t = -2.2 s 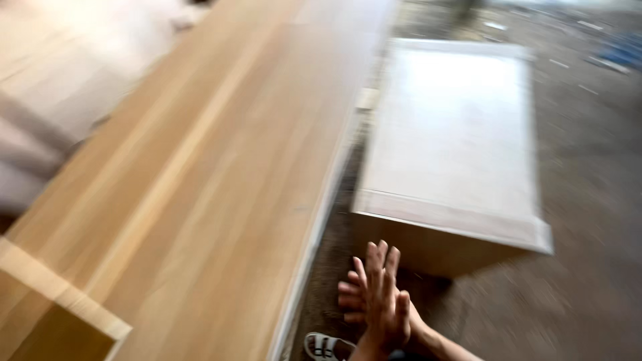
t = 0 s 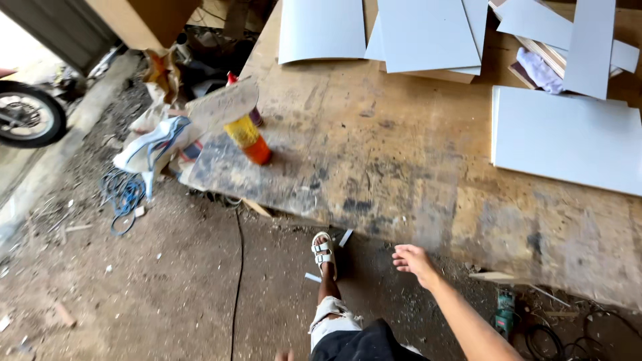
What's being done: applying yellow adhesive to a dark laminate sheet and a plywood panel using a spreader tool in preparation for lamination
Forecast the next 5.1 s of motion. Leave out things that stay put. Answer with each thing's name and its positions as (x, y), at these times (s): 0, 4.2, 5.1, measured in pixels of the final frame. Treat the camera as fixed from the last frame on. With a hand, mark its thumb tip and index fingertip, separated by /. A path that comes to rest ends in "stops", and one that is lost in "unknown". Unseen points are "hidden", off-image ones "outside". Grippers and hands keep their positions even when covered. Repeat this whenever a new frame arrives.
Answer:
plywood panel: hidden (321, 12) (326, 40)
right hand: (398, 250)/(396, 247) (396, 89)/(397, 94) (342, 99)/(369, 97)

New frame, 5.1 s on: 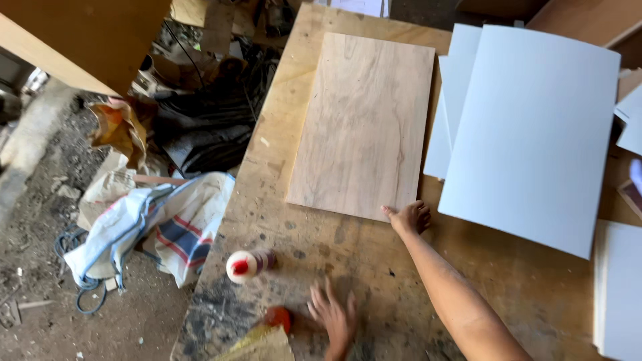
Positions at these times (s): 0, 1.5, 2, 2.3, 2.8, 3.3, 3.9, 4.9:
plywood panel: (363, 125) outside outside outside outside outside (450, 359) (449, 347)
left hand: (358, 294)/(323, 274) outside outside outside outside/(388, 352) (363, 317)/(336, 300) outside/(321, 357) (432, 316)/(418, 306)
right hand: (381, 206)/(418, 205) outside outside outside outside outside outside (610, 205)/(635, 201)

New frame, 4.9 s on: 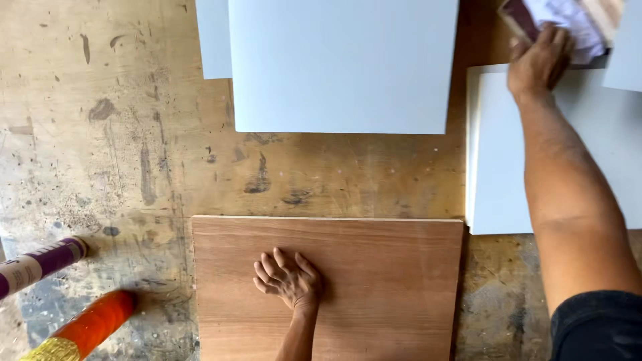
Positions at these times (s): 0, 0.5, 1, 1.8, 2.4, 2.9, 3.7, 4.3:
laminate sheet with white face and dark back: (341, 60) (341, 60) (341, 60) (341, 60) (341, 60) (341, 60) (345, 21) (415, 349)
maroon sanding block: (520, 20) (472, 97) (408, 200) (195, 324) (214, 345) (261, 241) (416, 154) (416, 154)
left hand: (296, 257)/(274, 252) (298, 254)/(277, 248) (307, 246)/(280, 239) (309, 308)/(303, 293) (291, 325)/(281, 308) (293, 317)/(272, 304) (290, 320)/(272, 307) (256, 309)/(262, 294)
right hand: (508, 46)/(537, 31) (529, 9)/outside (391, 199)/(363, 173) (206, 320)/(186, 291) (212, 339)/(203, 315) (257, 216)/(258, 187) (420, 101)/(427, 103) outside

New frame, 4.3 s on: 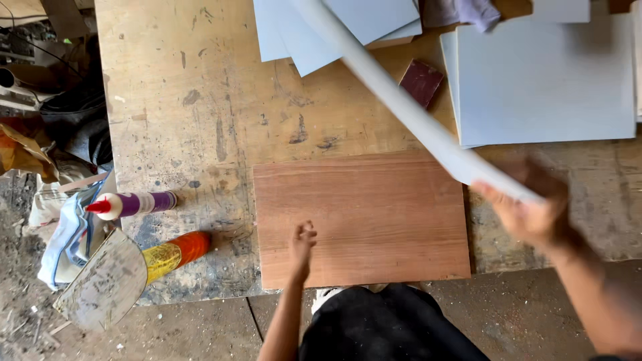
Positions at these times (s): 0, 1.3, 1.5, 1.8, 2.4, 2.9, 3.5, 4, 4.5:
laminate sheet with white face and dark back: (406, 108) (356, 218) (355, 217) (357, 225) (361, 216) stops
yellow-orange adhesive bottle: (175, 254) (175, 254) (175, 254) (175, 254) (172, 243) (169, 234) (176, 271) (191, 293) (205, 292)
half-round glue spreader: (103, 281) (103, 281) (103, 281) (103, 281) (103, 281) (97, 210) (438, 280) (441, 271) (465, 277)
left hand: (306, 224)/(308, 220) (260, 265)/(255, 261) (263, 275)/(253, 268) (270, 281)/(253, 274) (186, 262)/(174, 265) (185, 242)/(144, 241) (194, 285)/(148, 257) (212, 295)/(214, 264) (224, 286)/(226, 263)
right hand: (478, 184)/(480, 168) (451, 264)/(468, 258) (450, 262)/(467, 258) (452, 266)/(471, 258) (150, 316)/(104, 305) (110, 247)/(126, 226) (459, 278)/(451, 253) (460, 274)/(457, 261) (486, 281)/(479, 262)

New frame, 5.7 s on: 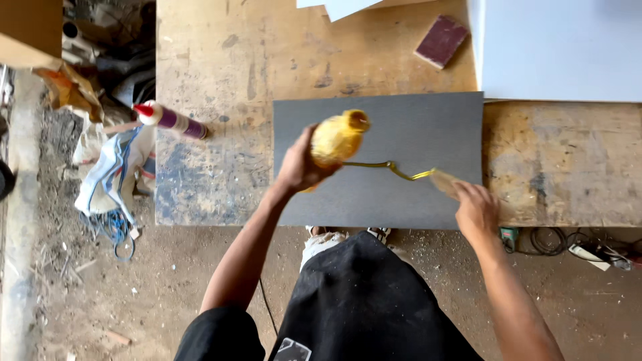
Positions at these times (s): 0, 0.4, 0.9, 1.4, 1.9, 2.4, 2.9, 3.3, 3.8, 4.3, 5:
yellow-orange adhesive bottle: (331, 145) (188, 166) (169, 172) stops
half-round glue spreader: (449, 185) (402, 172) (316, 161) (325, 159) (295, 149) (348, 143) (307, 127) (369, 141) (283, 114) (335, 151) (285, 189)
left hand: (338, 169)/(323, 126) (216, 165)/(172, 161) (289, 217)/(275, 202) (327, 236)/(331, 222) (317, 236)/(325, 220) (324, 239)/(332, 223) (323, 237)/(331, 222) (324, 241)/(332, 224) (321, 240)/(327, 222) (323, 239)/(328, 221) (345, 248)/(347, 236)
right hand: (465, 200)/(451, 181) (407, 188)/(396, 168) (324, 178)/(323, 163) (318, 172)/(324, 164) (291, 158)/(295, 160) (337, 153)/(345, 152) (306, 135)/(309, 137) (363, 141)/(368, 143) (278, 121)/(283, 123) (331, 152)/(340, 153) (287, 205)/(287, 190)

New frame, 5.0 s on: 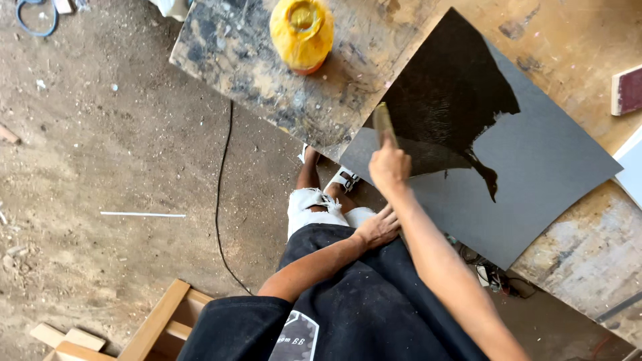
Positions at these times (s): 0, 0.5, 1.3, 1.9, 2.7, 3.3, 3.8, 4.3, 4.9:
half-round glue spreader: (385, 132) (399, 125) (476, 65) (468, 67) (466, 67) (464, 76) (412, 121) (361, 185) (516, 111)
left hand: (397, 226)/(403, 214) (404, 220)/(407, 211) (403, 222)/(410, 203) (399, 223)/(409, 204) (398, 224)/(408, 205) (400, 223)/(410, 203) (401, 223)/(405, 206) (407, 228)/(420, 210) (417, 226)/(421, 211)
right hand: (378, 154)/(383, 133) (405, 137)/(403, 136) (460, 70)/(468, 45) (451, 72)/(461, 45) (454, 74)/(460, 45) (452, 80)/(456, 52) (416, 135)/(400, 117) (363, 199)/(351, 179) (507, 115)/(506, 92)

